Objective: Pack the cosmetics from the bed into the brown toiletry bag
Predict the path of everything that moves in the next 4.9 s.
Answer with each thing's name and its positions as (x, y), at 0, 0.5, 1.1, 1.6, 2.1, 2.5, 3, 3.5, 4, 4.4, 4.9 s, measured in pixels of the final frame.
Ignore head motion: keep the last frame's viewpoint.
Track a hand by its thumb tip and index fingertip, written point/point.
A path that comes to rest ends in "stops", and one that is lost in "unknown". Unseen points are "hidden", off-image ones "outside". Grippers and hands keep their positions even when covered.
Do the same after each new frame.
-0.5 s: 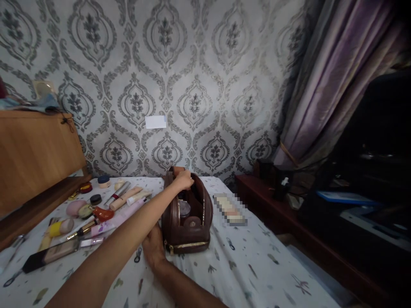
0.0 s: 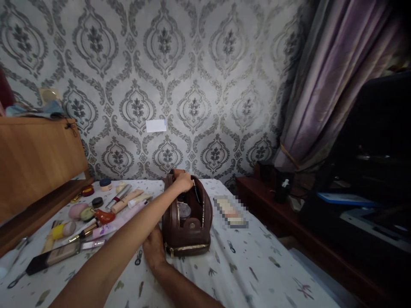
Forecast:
white cosmetic tube with black cap: hidden hidden hidden hidden (88, 206) (124, 220) stops
left hand: (197, 184)/(193, 181) (173, 188)/(179, 186) (79, 219)/(80, 222) (96, 215)/(93, 214) (88, 195)/(87, 201) (119, 213)/(121, 215) (116, 215)/(120, 216) (112, 212)/(112, 213) (112, 212)/(115, 211) stops
right hand: (143, 235)/(141, 225) (141, 233)/(138, 226) (141, 232)/(141, 225) (141, 233)/(141, 226) (139, 229)/(139, 227) (133, 226)/(131, 230) (130, 230)/(133, 230) (129, 230)/(134, 230) (135, 223)/(136, 231) (134, 224)/(135, 231) (133, 225)/(135, 225)

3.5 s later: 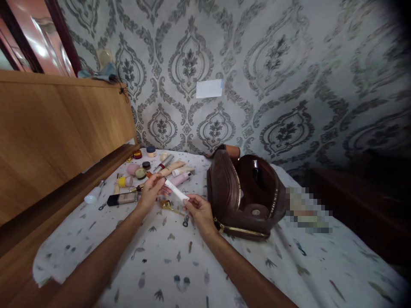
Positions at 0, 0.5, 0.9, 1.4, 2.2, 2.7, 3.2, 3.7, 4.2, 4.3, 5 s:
white cosmetic tube with black cap: (175, 190) (176, 188) (176, 188) (175, 188) (177, 190) (175, 189) (223, 160) (274, 174) (271, 179) (270, 179) (267, 185)
left hand: (166, 178)/(164, 179) (167, 178)/(166, 178) (165, 178)/(166, 177) (166, 179)/(167, 178) (166, 179)/(168, 178) (166, 178)/(165, 180) (204, 148)/(201, 149) (268, 164)/(267, 167) (266, 178)/(268, 180) (267, 179)/(268, 180) (264, 176)/(263, 178)

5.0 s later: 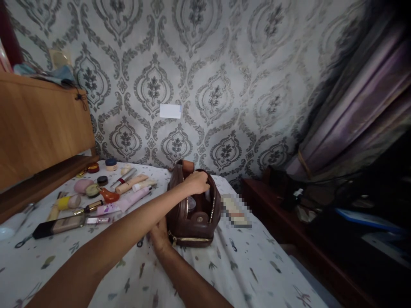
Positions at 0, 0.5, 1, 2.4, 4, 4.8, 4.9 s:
beige cosmetic tube with silver cap: (54, 211) (54, 211) (54, 211) hidden (65, 187) stops
left hand: (206, 186)/(206, 187) (205, 177)/(207, 177) (154, 200)/(160, 201) (75, 185)/(80, 184) (68, 192)/(67, 195) unknown

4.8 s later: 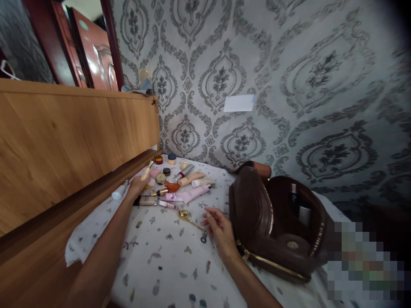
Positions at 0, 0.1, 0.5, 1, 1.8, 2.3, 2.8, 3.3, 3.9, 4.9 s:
beige cosmetic tube with silver cap: (146, 172) (146, 172) (154, 175) (172, 175) (201, 203) (200, 203) (201, 199) (203, 201) (227, 191) (323, 205)
right hand: (205, 212)/(205, 211) (204, 212)/(204, 211) (205, 212)/(204, 211) (204, 211)/(203, 211) (198, 217)/(196, 220) (199, 216)/(199, 219) (208, 209)/(205, 209) (206, 211)/(209, 207) (206, 214)/(210, 207) (210, 214)/(210, 209)

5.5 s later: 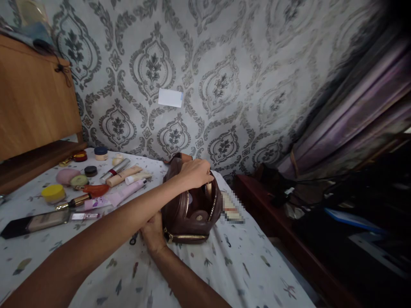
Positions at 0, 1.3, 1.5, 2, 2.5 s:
beige cosmetic tube with silver cap: (209, 187) (206, 188) (206, 192) (206, 193) (208, 195)
left hand: (210, 178)/(207, 177) (209, 185)/(211, 183) (207, 183)/(210, 181) (208, 188)/(213, 183) (211, 192)/(212, 180)

